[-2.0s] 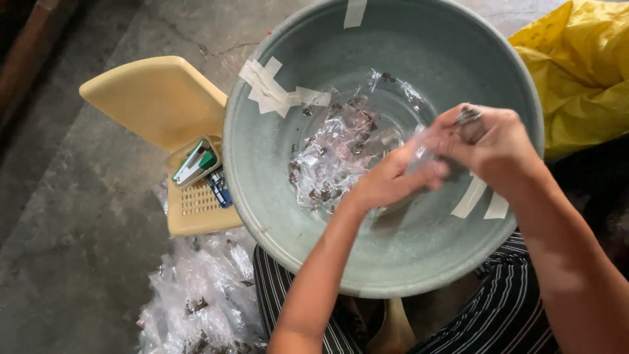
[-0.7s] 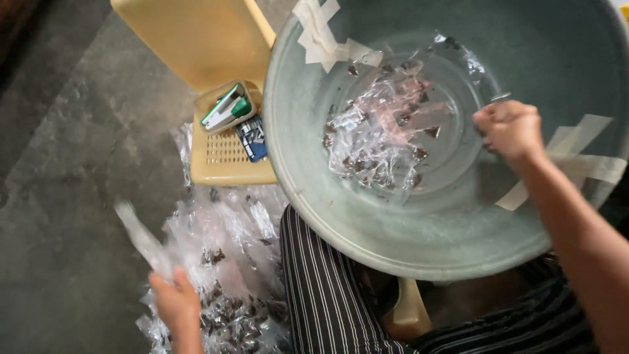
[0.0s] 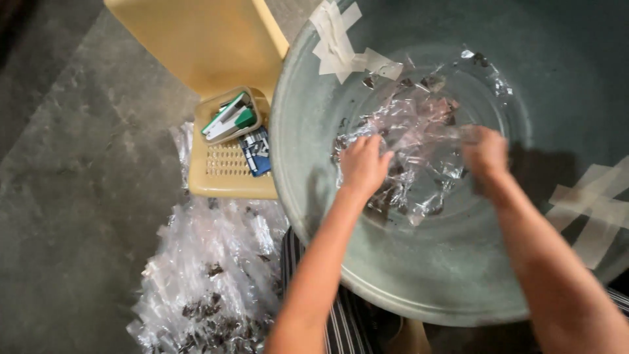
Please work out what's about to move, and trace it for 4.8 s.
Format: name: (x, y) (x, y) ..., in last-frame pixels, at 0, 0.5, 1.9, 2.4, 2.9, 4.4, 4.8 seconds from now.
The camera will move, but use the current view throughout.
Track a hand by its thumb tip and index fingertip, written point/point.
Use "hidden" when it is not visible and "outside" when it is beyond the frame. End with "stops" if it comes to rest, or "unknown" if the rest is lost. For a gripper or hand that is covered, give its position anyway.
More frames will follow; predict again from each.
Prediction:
metal stapler with blue end: (493, 129) (566, 108) (608, 173) (623, 174) outside outside outside
bunch of narrow clear plastic packets: hidden (442, 129) (495, 195) (530, 204) (533, 175) outside (614, 183)
left hand: (391, 156)/(379, 145) (437, 120)/(444, 119) (464, 139)/(496, 149) (490, 209)/(501, 232) (504, 206)/(508, 180) (459, 165)/(459, 160) (535, 133)/(532, 104)
right hand: (466, 143)/(465, 133) (521, 109)/(525, 110) (538, 173)/(533, 169) (560, 188)/(527, 150) (581, 162)/(588, 154) outside outside

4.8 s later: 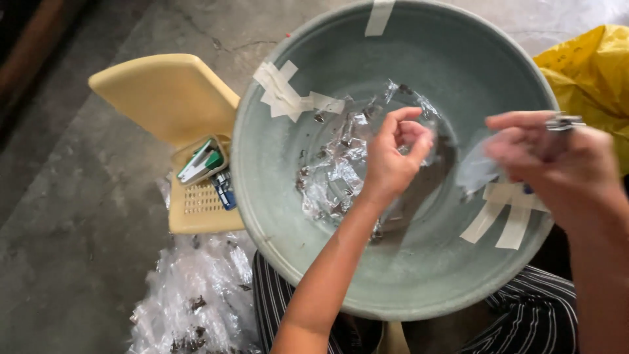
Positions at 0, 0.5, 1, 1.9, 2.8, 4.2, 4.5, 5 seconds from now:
metal stapler with blue end: (551, 141) (507, 147) (497, 150) (481, 155) (489, 164) (443, 140) (414, 147) (375, 155)
bunch of narrow clear plastic packets: (480, 165) (439, 174) (453, 150) (411, 180) (420, 189) (126, 274) (177, 323) hidden
left hand: (426, 136)/(419, 115) (446, 192)/(448, 169) (321, 177)/(317, 172) (361, 164)/(380, 145) (411, 202)/(410, 198) (163, 310)/(171, 317) (205, 336)/(187, 332) (316, 202)/(304, 180)
right hand: (495, 145)/(496, 126) (460, 161)/(465, 153) (499, 146)/(504, 142) (435, 161)/(440, 168) (438, 181)/(428, 165) (419, 139)/(421, 150) (349, 183)/(361, 181) (361, 166)/(362, 165)

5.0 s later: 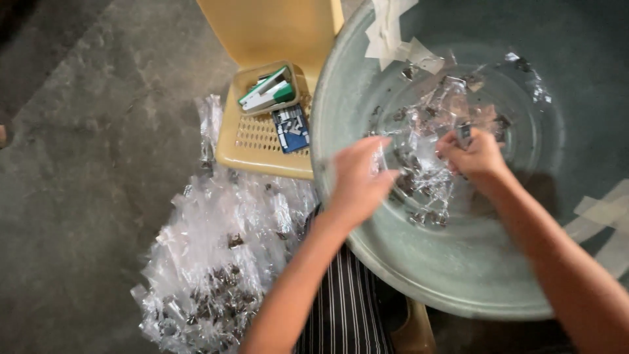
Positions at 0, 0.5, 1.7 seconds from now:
metal stapler with blue end: (464, 137) (577, 189) outside
bunch of narrow clear plastic packets: (429, 157) (485, 168) (536, 177)
left hand: (391, 174)/(386, 146) (466, 192)/(466, 192) (444, 197)/(439, 188)
right hand: (442, 144)/(443, 144) (546, 165)/(525, 178) (612, 158)/(609, 151)

